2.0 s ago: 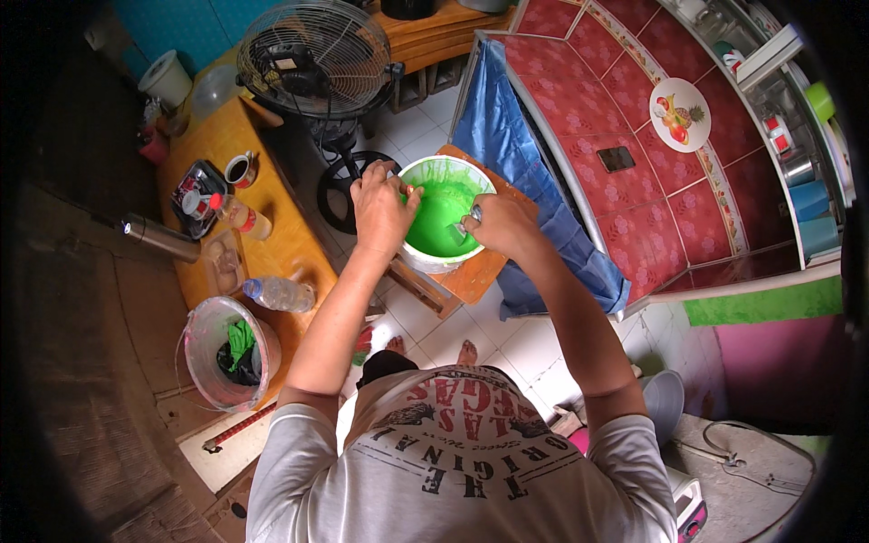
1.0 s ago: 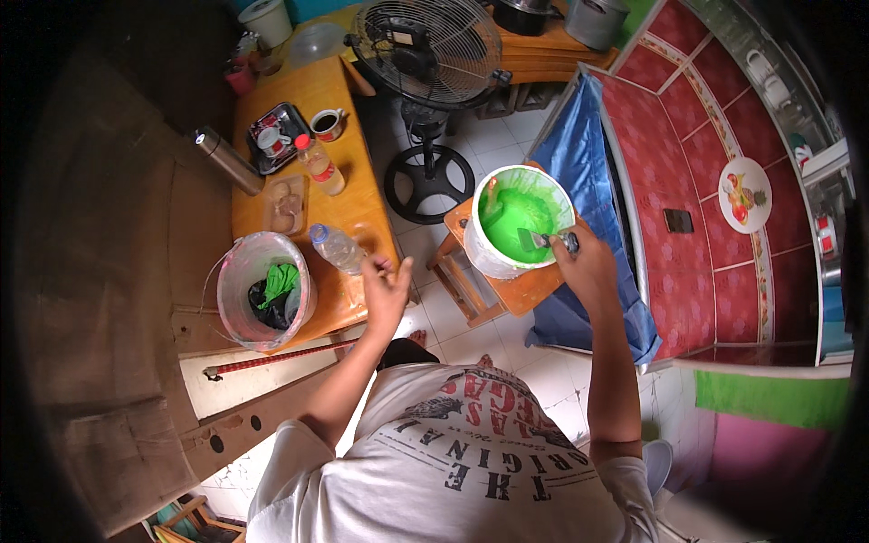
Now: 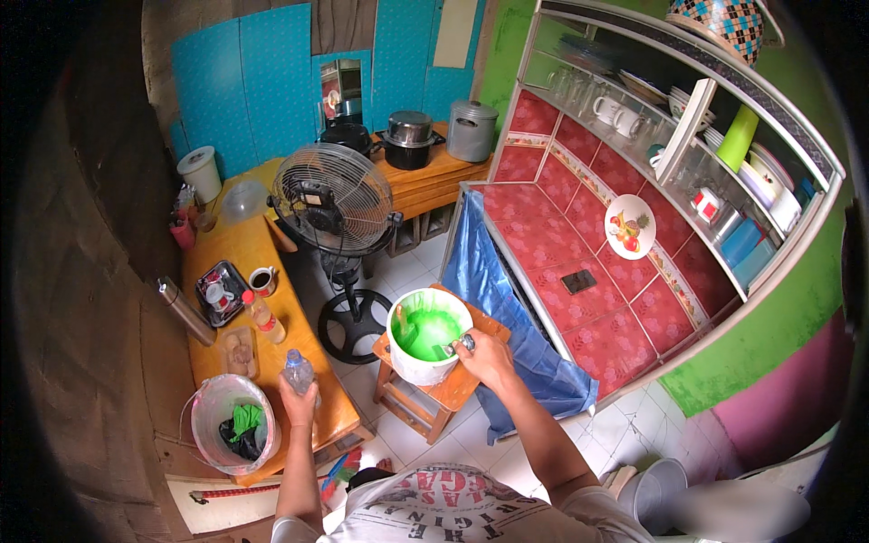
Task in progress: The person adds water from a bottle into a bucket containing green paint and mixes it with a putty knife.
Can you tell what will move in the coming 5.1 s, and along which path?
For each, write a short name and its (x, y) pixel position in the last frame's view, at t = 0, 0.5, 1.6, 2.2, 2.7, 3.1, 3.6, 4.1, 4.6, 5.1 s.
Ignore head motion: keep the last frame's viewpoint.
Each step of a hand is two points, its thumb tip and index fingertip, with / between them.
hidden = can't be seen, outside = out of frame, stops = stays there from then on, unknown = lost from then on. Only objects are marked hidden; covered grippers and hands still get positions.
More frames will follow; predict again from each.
clear plastic water bottle with blue neck: (300, 376) (362, 345) (394, 335) (395, 339) (377, 344) (312, 372) (292, 385) stops
putty knife with dark handle: (456, 345) (463, 337) (464, 335) (459, 336) (460, 335) (456, 334) (452, 333) (460, 327) (450, 328) (446, 341)
left hand: (312, 382)/(290, 368) (362, 370)/(342, 336) (381, 359)/(371, 326) (383, 365)/(371, 330) (374, 369)/(354, 338) (332, 381)/(306, 368) (306, 382)/(282, 376) (308, 376)/(281, 372) (317, 393)/(280, 387) (361, 380)/(340, 374)
right hand: (456, 344)/(468, 342) (458, 336)/(468, 331) (460, 334)/(471, 329) (456, 335)/(467, 328) (459, 332)/(469, 328) (455, 331)/(465, 325) (450, 329)/(463, 326) (455, 326)/(465, 319) (444, 332)/(455, 328) (446, 340)/(458, 336)

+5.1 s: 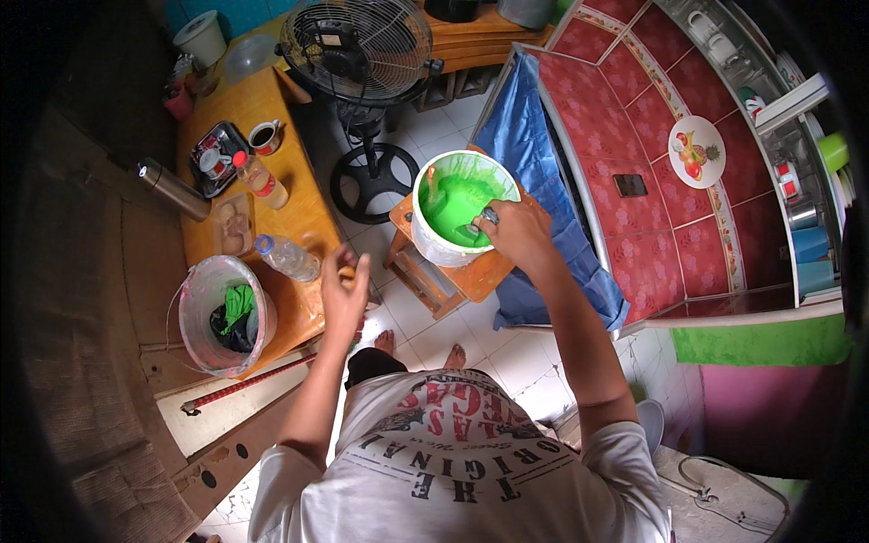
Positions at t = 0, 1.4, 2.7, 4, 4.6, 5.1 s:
white bucket of green paint: (462, 208) (485, 245) (489, 251) stops
putty knife with dark handle: (482, 221) (488, 265) (490, 239) (487, 271) (504, 251) (494, 259)
left hand: (370, 260)/(346, 249) (463, 214)/(453, 204) (462, 217)/(452, 210) stops
right hand: (483, 220)/(497, 218) (486, 276)/(497, 272) (495, 269)/(498, 250) (489, 280)/(498, 273) (502, 266)/(510, 259) (496, 270)/(503, 262)

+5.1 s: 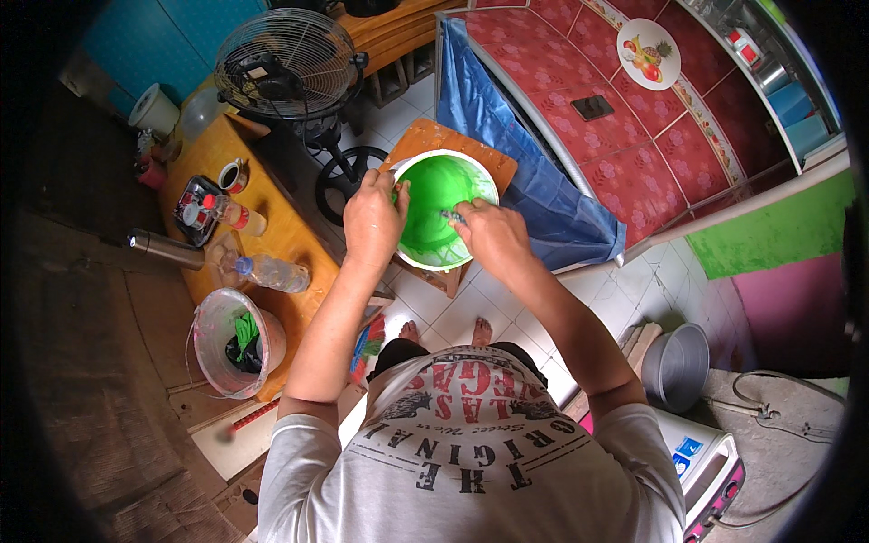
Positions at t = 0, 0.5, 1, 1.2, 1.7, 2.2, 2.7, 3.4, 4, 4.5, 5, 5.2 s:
white bucket of green paint: (441, 209) (442, 208) (442, 208) (441, 206) (439, 206) (429, 187) (420, 183) stops
putty knife with dark handle: (452, 214) (449, 211) (444, 203) (438, 181) (448, 228) (456, 194) (452, 172) (441, 164) (450, 169) (473, 151) (478, 141) (483, 139)
left hand: (403, 185)/(393, 184) (404, 184)/(393, 183) (403, 183)/(392, 182) (403, 182)/(392, 182) (401, 180)/(390, 178) (392, 166)/(379, 166) (387, 164)/(374, 167) (388, 164)/(371, 165) (331, 235)/(321, 230) (236, 356)/(237, 354) (246, 358)/(248, 353) (246, 349)/(246, 346)
right hand: (457, 225)/(463, 215) (453, 221)/(458, 208) (454, 217)/(449, 197) (456, 201)/(453, 184) (447, 237)/(456, 228) (452, 200)/(465, 194) (453, 171)/(470, 167) (443, 147)/(467, 148) (463, 152)/(480, 153) (502, 130)/(508, 141) (527, 121)/(526, 129) (527, 122)/(527, 121)

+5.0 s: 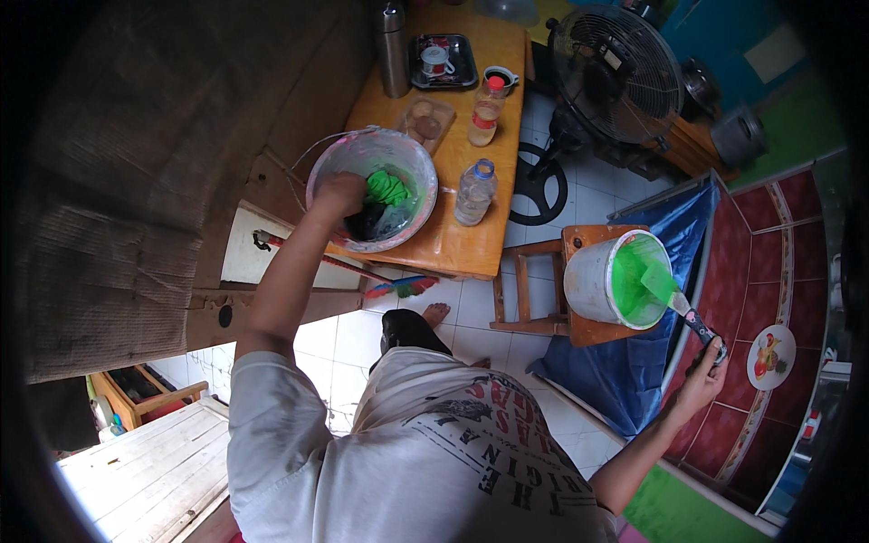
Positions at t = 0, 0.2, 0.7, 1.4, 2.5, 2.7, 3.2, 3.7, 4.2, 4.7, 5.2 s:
putty knife with dark handle: (686, 311) (687, 312) (649, 274) (652, 265) stops
plastic bag of green pigment: (386, 187) (393, 185) (389, 183) (381, 175) (412, 130) (512, 181) (643, 306) (652, 339) (656, 338) (654, 343) (659, 347)
left hand: (351, 201)/(355, 199) (358, 195)/(359, 192) (365, 174)/(361, 169) (358, 152)/(357, 150) (393, 86)/(418, 63) (493, 135)/(543, 118) (690, 279)/(704, 271) (698, 299)/(701, 292) (666, 292)/(666, 282) (642, 332)/(643, 335) (663, 325)/(667, 331)
right hand: (717, 341)/(709, 339) (715, 339)/(712, 335) (654, 272)/(666, 275) (670, 267)/(685, 264) (534, 227)/(576, 172) (502, 220)/(576, 136) (618, 297)/(637, 269) (640, 330)/(649, 302) (647, 330)/(641, 330) (650, 328)/(643, 337) (658, 331)/(658, 340)

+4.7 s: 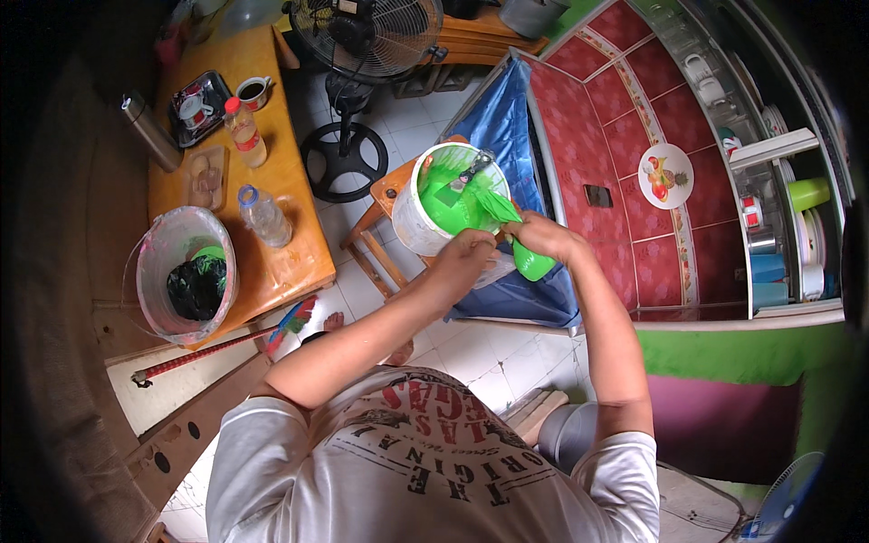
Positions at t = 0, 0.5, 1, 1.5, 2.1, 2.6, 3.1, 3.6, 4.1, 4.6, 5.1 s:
left hand: (490, 241)/(497, 241) (512, 218)/(524, 220) (512, 206)/(523, 206) (512, 201)/(521, 202) (505, 202)/(523, 201) (503, 203)/(520, 205) (509, 205)/(523, 208) (507, 204)/(524, 209) (505, 204)/(519, 207) (500, 201)/(526, 206) (501, 197)/(519, 204)
right hand: (504, 228)/(505, 238) (510, 227)/(521, 233) (512, 216)/(524, 223) (512, 220)/(523, 225) (504, 228)/(515, 225) (504, 235)/(514, 233) (513, 239)/(524, 238) (515, 242)/(528, 241) (521, 239)/(531, 238) stops

